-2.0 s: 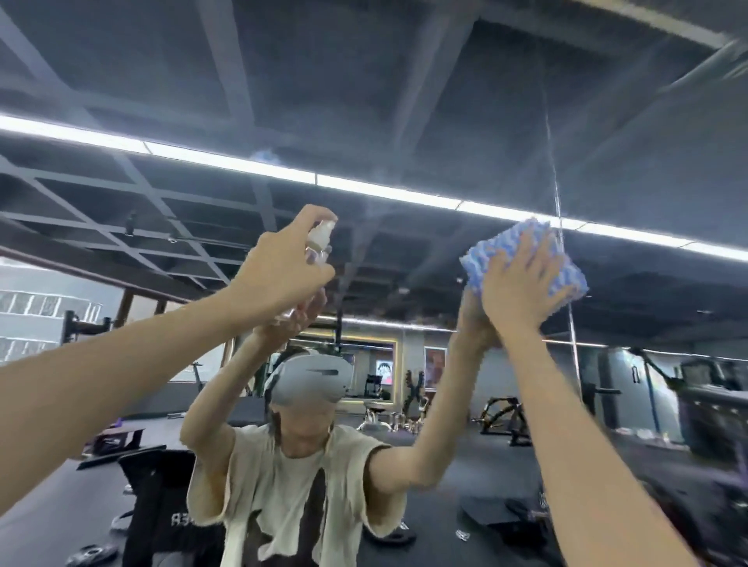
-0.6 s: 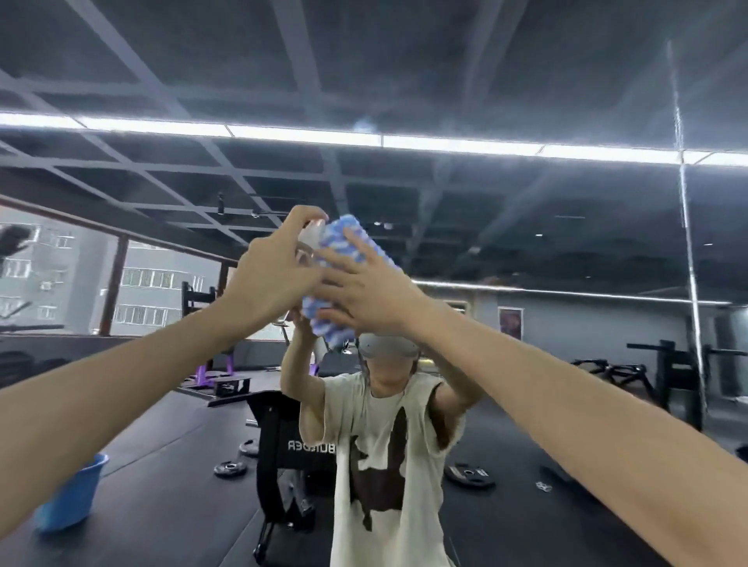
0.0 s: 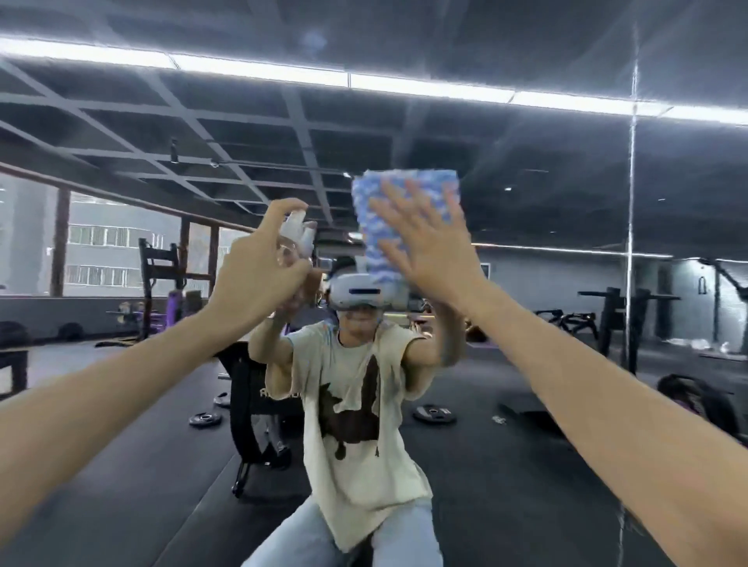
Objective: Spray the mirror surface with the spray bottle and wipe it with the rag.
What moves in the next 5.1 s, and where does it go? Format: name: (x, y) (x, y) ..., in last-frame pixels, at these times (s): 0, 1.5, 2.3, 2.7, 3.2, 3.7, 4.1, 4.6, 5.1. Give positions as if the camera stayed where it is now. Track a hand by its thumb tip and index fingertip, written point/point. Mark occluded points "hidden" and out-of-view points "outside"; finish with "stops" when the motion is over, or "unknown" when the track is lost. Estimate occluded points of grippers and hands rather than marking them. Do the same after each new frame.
small clear spray bottle: (286, 242) (368, 291) (330, 387) (302, 430) (255, 451) (230, 454) (269, 488) (284, 548) (323, 562)
blue and white zigzag rag: (407, 222) (449, 256) (424, 383) (408, 419) (379, 387) (353, 352) (339, 517) (375, 500) (432, 508)
left hand: (305, 256)/(306, 204) (385, 308)/(383, 254) (323, 416)/(349, 352) (299, 449)/(315, 395) (250, 477)/(263, 416) (241, 480)/(243, 410) (277, 509)/(286, 445) outside/(294, 505) outside/(334, 517)
right hand: (380, 234)/(374, 195) (426, 265)/(425, 221) (414, 398)/(396, 360) (391, 439)/(375, 395) (365, 398)/(349, 359) (346, 357)/(322, 319) (319, 532)/(286, 508) (378, 506)/(344, 485) (430, 519)/(404, 496)

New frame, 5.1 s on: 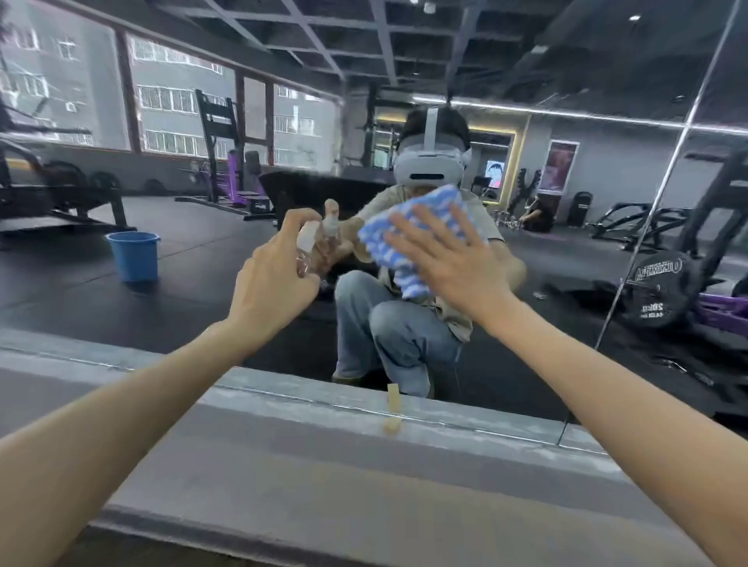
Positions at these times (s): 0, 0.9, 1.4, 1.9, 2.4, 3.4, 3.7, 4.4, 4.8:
small clear spray bottle: (304, 251) (202, 255) outside outside outside hidden hidden hidden hidden
blue and white zigzag rag: (416, 240) (318, 336) outside outside outside hidden outside hidden hidden
left hand: (302, 274)/(315, 217) (193, 277)/(210, 217) outside outside outside unknown
right hand: (413, 249)/(390, 226) (315, 344)/(292, 329) outside outside outside unknown

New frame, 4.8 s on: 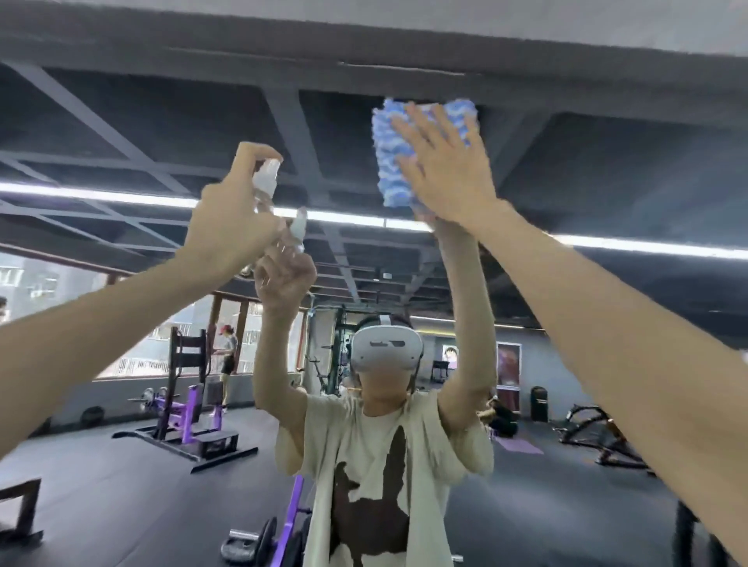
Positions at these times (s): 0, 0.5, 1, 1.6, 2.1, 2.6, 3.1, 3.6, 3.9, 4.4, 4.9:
small clear spray bottle: (262, 201) (194, 198) (204, 232) (183, 220) (179, 224) (89, 214) (17, 176) (6, 172) (17, 177) (53, 191) (91, 205)
blue and white zigzag rag: (424, 152) (408, 188) (299, 387) (299, 193) (340, 168) (248, 223) (133, 138) (115, 172) (121, 201) (117, 315) (202, 314)
left hand: (272, 219)/(278, 157) (213, 203)/(213, 160) (219, 239)/(220, 192) (201, 223)/(203, 162) (187, 222)/(189, 186) (98, 218)/(97, 166) (32, 177)/(26, 132) (18, 182)/(11, 127) (32, 181)/(19, 126) (70, 199)/(60, 147) (112, 200)/(101, 142)
right hand: (397, 156)/(396, 120) (383, 173)/(413, 148) (273, 391)/(279, 340) (283, 201)/(281, 170) (312, 169)/(323, 133) (214, 220)/(240, 179) (95, 140)/(95, 97) (93, 183)/(117, 160) (94, 205)/(95, 161) (104, 321)/(100, 282) (180, 318)/(204, 261)

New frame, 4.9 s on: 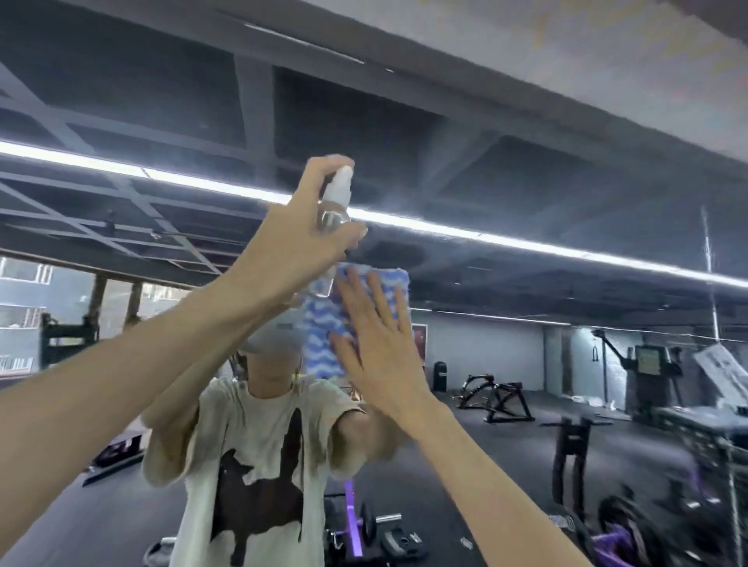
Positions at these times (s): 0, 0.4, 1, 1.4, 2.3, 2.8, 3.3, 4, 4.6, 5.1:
small clear spray bottle: (332, 224) (382, 266) (417, 264) (463, 237) (558, 294) (582, 342) (539, 360) (383, 311) (399, 347) (437, 421)
blue and white zigzag rag: (356, 321) (407, 301) (395, 308) (307, 208) (416, 194) (440, 188) (274, 154) (189, 197) (288, 381) (307, 430)
left hand: (363, 223)/(356, 166) (412, 262)/(385, 234) (409, 230)/(410, 239) (333, 209)/(335, 172) (462, 209)/(454, 164) (481, 203)/(476, 162) (317, 153)/(285, 109) (220, 213)/(235, 167) (299, 414)/(342, 381) (325, 463)/(366, 421)
right hand: (333, 326)/(353, 270) (401, 268)/(395, 249) (423, 280)/(397, 279) (431, 256)/(469, 216) (539, 292)/(553, 244) (572, 323)/(581, 286) (518, 333)/(528, 307) (363, 303)/(370, 256) (383, 358)/(390, 301) (417, 429)/(432, 370)

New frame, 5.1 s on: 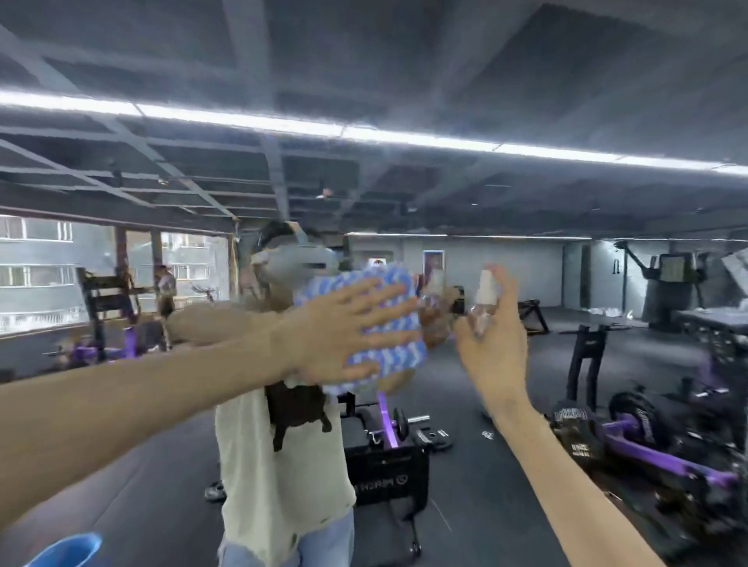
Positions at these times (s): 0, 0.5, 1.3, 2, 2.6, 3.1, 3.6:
small clear spray bottle: (483, 310) (487, 337) (559, 270) (589, 243) (483, 192) (430, 174) (356, 185)
blue and white zigzag rag: (362, 327) (380, 259) (411, 78) (486, 186) (280, 45) (137, 5) outside
left hand: (382, 353)/(414, 317) (413, 288)/(427, 243) (455, 91)/(451, 40) (521, 221)/(538, 172) (333, 58)/outside outside outside
right hand: (464, 319)/(478, 264) (472, 345)/(488, 300) (547, 275)/(564, 225) (572, 247)/(593, 194) (467, 189)/(487, 144) (404, 150)/(431, 124) (337, 185)/(344, 131)

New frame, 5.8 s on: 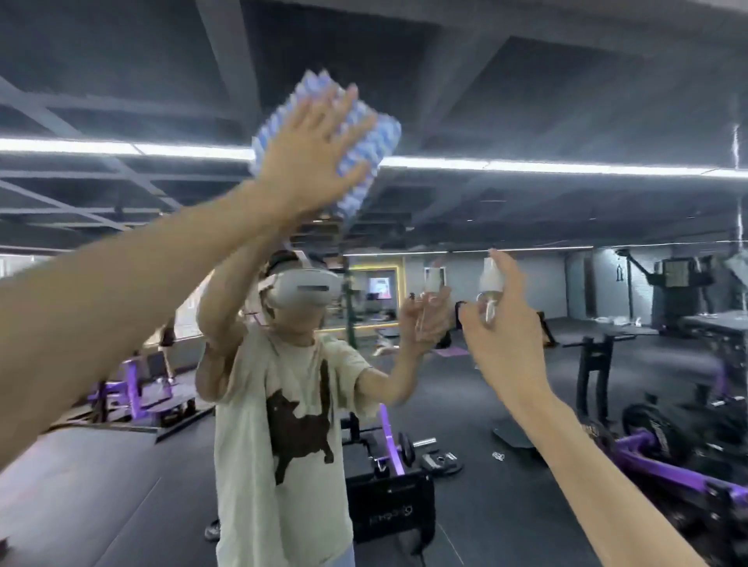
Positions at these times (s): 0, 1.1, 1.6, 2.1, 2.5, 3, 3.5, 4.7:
small clear spray bottle: (490, 300) (448, 317) (384, 307) (369, 290) (337, 281) (334, 287) (313, 293) (416, 354)
blue and white zigzag rag: (327, 144) (267, 151) (192, 131) (303, 133) outside (19, 131) (7, 125) (224, 120)
left hand: (356, 156)/(357, 103) (312, 160)/(308, 112) (238, 131)/(216, 80) (338, 147)/(335, 106) (21, 84)/outside (48, 106)/outside (46, 120)/outside (256, 123)/(245, 69)
right hand: (470, 302)/(489, 250) (423, 321)/(436, 275) (359, 312)/(372, 259) (344, 292)/(357, 242) (312, 284)/(325, 227) (303, 294)/(327, 228) (281, 300)/(310, 234) (392, 358)/(411, 305)

